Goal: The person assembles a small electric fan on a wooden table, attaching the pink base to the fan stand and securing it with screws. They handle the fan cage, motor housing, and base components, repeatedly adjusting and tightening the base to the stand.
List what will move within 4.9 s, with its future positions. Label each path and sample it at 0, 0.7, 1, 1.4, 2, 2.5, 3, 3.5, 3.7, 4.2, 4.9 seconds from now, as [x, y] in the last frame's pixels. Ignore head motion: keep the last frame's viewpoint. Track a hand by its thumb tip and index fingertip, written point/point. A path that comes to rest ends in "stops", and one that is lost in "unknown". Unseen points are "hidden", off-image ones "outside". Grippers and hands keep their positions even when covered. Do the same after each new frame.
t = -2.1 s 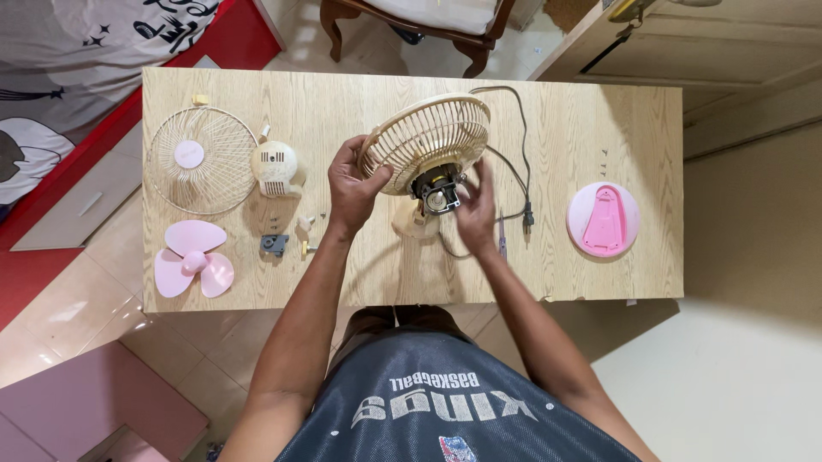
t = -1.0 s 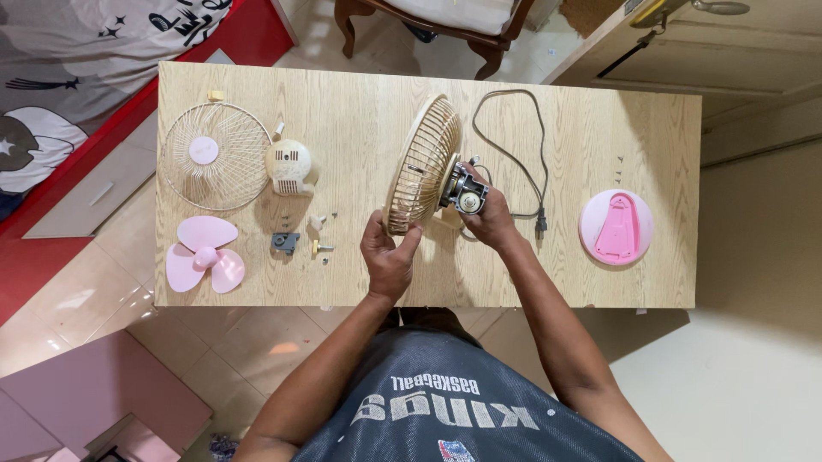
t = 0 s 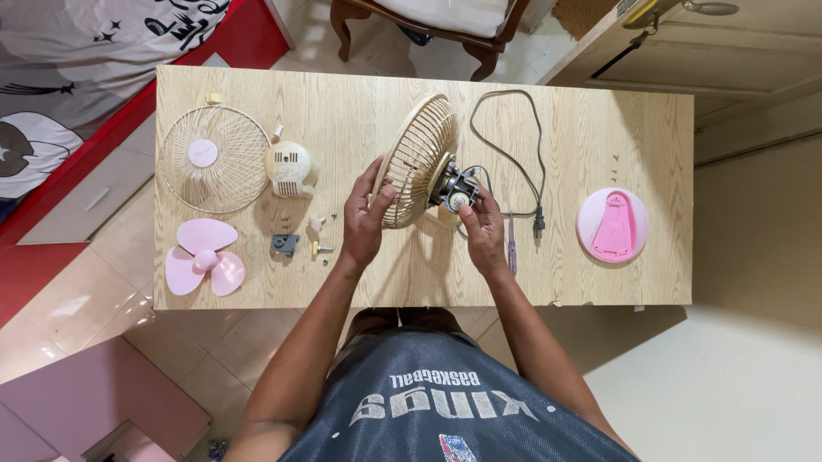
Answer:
cream fan body with rear cage, motor and stand: [432, 172] [443, 177] [447, 185] [431, 198] [450, 199] [450, 208] [455, 209] [462, 205] [468, 211] [458, 190] [443, 144]
left hand: [390, 189]/[382, 160] [412, 198]/[433, 185] [450, 230]/[459, 202] [366, 176]/[360, 159] [397, 145]/[413, 140] [386, 186]/[397, 173] [386, 224]/[386, 205] [400, 205]/[407, 188] [409, 225]/[411, 211] [385, 184]/[397, 210] [395, 117]/[405, 140]
right hand: [463, 207]/[466, 184] [479, 204]/[460, 202] [495, 176]/[468, 178] [480, 178]/[459, 168] [490, 253]/[495, 206] [502, 269]/[492, 222] [539, 242]/[505, 204] [529, 260]/[512, 219] [537, 254]/[515, 219] [540, 198]/[510, 184] [509, 121]/[480, 137]

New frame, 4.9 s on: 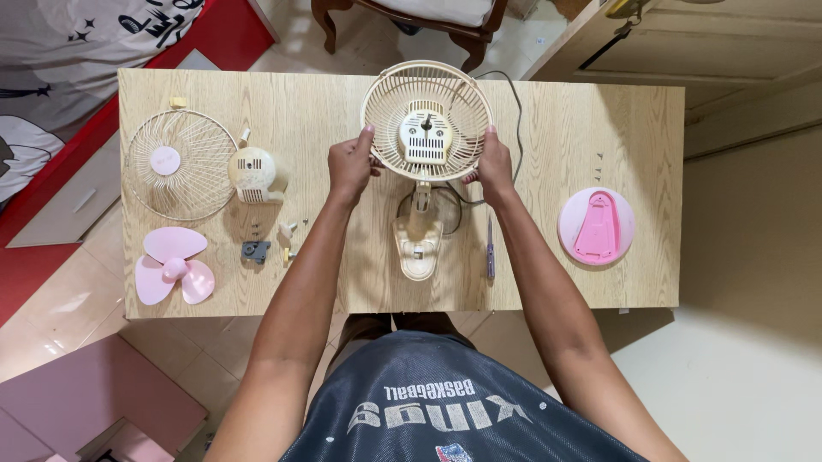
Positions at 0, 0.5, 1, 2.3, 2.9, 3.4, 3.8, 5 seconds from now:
left hand: [371, 126]/[384, 149] [373, 135]/[384, 153] [376, 144]/[376, 154] [395, 242]/[389, 233] [388, 249]/[380, 237] [369, 252]/[357, 235] [343, 278]/[332, 263] [336, 249]/[322, 232]
right hand: [493, 127]/[463, 143] [485, 126]/[461, 140] [489, 145]/[468, 152] [457, 237]/[453, 224] [466, 227]/[463, 214] [454, 230]/[454, 211] [416, 240]/[423, 217] [436, 215]/[443, 198]

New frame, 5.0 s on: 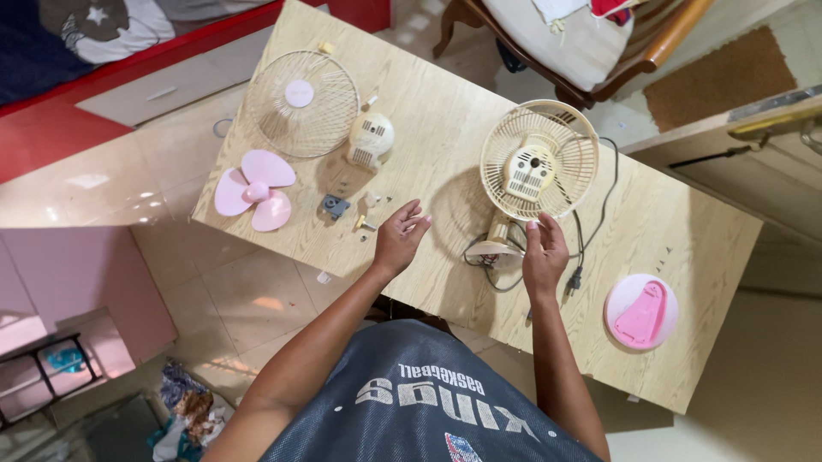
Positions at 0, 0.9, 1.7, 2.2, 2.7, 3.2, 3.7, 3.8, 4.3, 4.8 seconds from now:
cream fan body with rear cage, motor and stand: [529, 178] [525, 181] [538, 161] [554, 144] [546, 183] [530, 221] [501, 262] [499, 263] [496, 260] [509, 244]
left hand: [429, 219]/[417, 200] [482, 164]/[484, 146] [486, 147]/[491, 127] [493, 131]/[499, 107] [481, 165]/[487, 148] [455, 205]/[467, 187] [433, 246]/[449, 225] [432, 242]/[448, 224] [428, 237]/[443, 223] [437, 225]/[443, 229]
right hand: [532, 225]/[540, 213] [572, 199]/[580, 190] [587, 185]/[589, 168] [600, 177]/[611, 158] [590, 220]/[602, 202] [573, 269]/[563, 255] [536, 307]/[539, 288] [533, 310]/[536, 290] [528, 305]/[530, 285] [552, 291]/[559, 265]

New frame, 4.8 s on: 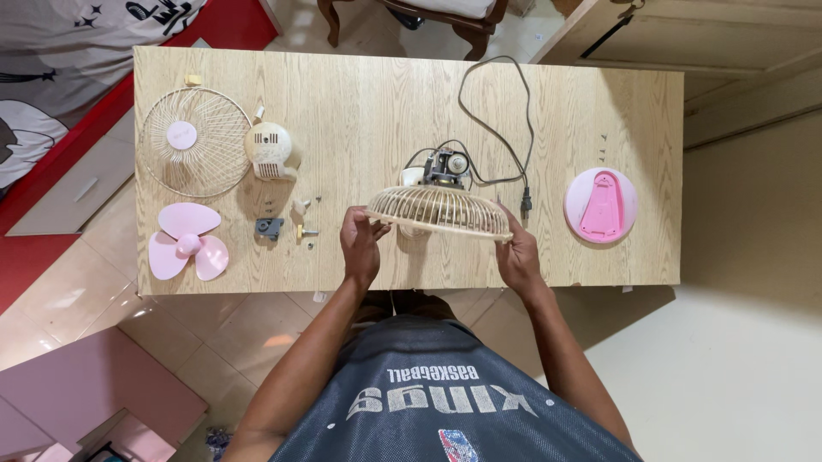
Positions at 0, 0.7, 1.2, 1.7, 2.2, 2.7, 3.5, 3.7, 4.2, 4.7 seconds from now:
cream fan body with rear cage, motor and stand: [437, 201] [437, 196] [437, 200] [432, 219] [437, 215] [434, 212] [421, 169] [401, 179] [392, 169] [402, 158]
left hand: [360, 213]/[376, 213] [355, 200]/[376, 204] [367, 155]/[386, 171] [426, 245]/[415, 219] [435, 249]/[422, 218] [432, 240]/[431, 220] [369, 160]/[398, 171] [385, 193]/[385, 180] [365, 182]/[364, 162] [374, 168]/[367, 137]
right hand: [495, 230]/[494, 202] [464, 154]/[434, 158] [490, 172]/[454, 172] [475, 180]/[453, 174] [465, 167]/[440, 170] [460, 170]/[433, 176] [476, 187]/[455, 180] [464, 186]/[448, 174] [435, 142]/[448, 113] [428, 142]/[435, 107]

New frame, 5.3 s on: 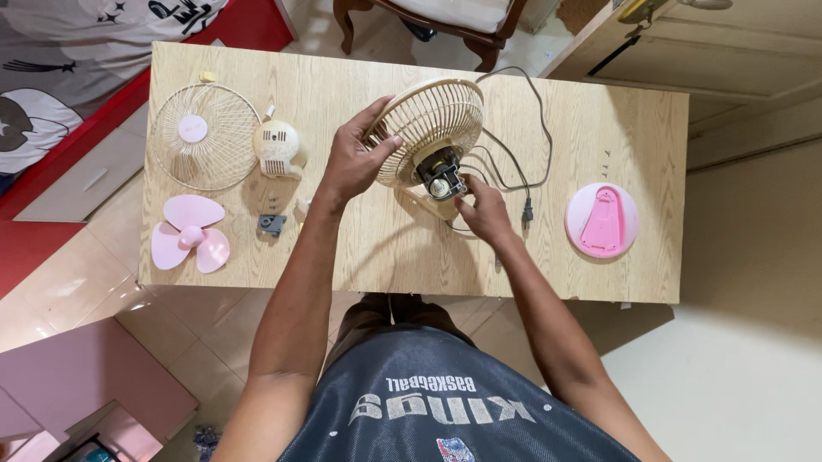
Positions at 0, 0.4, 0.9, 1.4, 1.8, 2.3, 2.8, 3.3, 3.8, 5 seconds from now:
cream fan body with rear cage, motor and stand: [430, 148] [441, 151] [440, 154] [446, 154] [447, 145] [449, 142] [448, 144] [439, 150] stops
left hand: [399, 140]/[393, 96] [416, 121]/[430, 81] [419, 124]/[429, 81] [417, 178]/[388, 128] [414, 167]/[387, 125] [416, 156]/[392, 116] [415, 154]/[393, 120] [410, 141]/[396, 131] [407, 143]/[393, 129] [419, 235]/[415, 223]
right hand: [459, 203]/[462, 184] [423, 214]/[439, 210] [464, 170]/[505, 116] [478, 167]/[512, 123] [482, 160]/[500, 135] [485, 155]/[495, 138] [484, 150]/[490, 141] [473, 139]/[478, 154] [466, 138]/[478, 150] [465, 231]/[454, 226]

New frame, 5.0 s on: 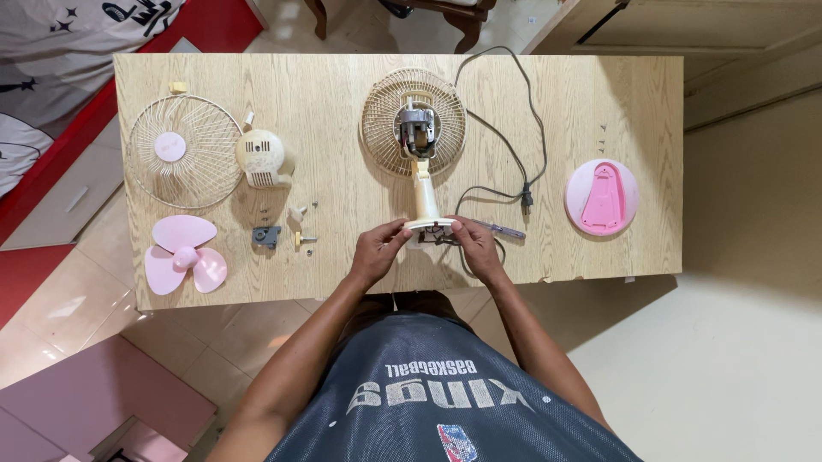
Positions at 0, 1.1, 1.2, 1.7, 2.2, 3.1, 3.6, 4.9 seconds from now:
left hand: [408, 233]/[404, 220] [404, 233]/[401, 218] [406, 233]/[402, 220] [401, 214]/[406, 225] [397, 183]/[403, 215] [402, 199]/[391, 168] [400, 194]/[390, 164] [398, 191]/[389, 163]
right hand: [456, 224]/[444, 219] [461, 245]/[447, 230] [455, 246]/[446, 230] [452, 228]/[451, 234] [441, 229]/[467, 187] [441, 200]/[455, 175] [425, 190]/[429, 165] [418, 180]/[422, 176]

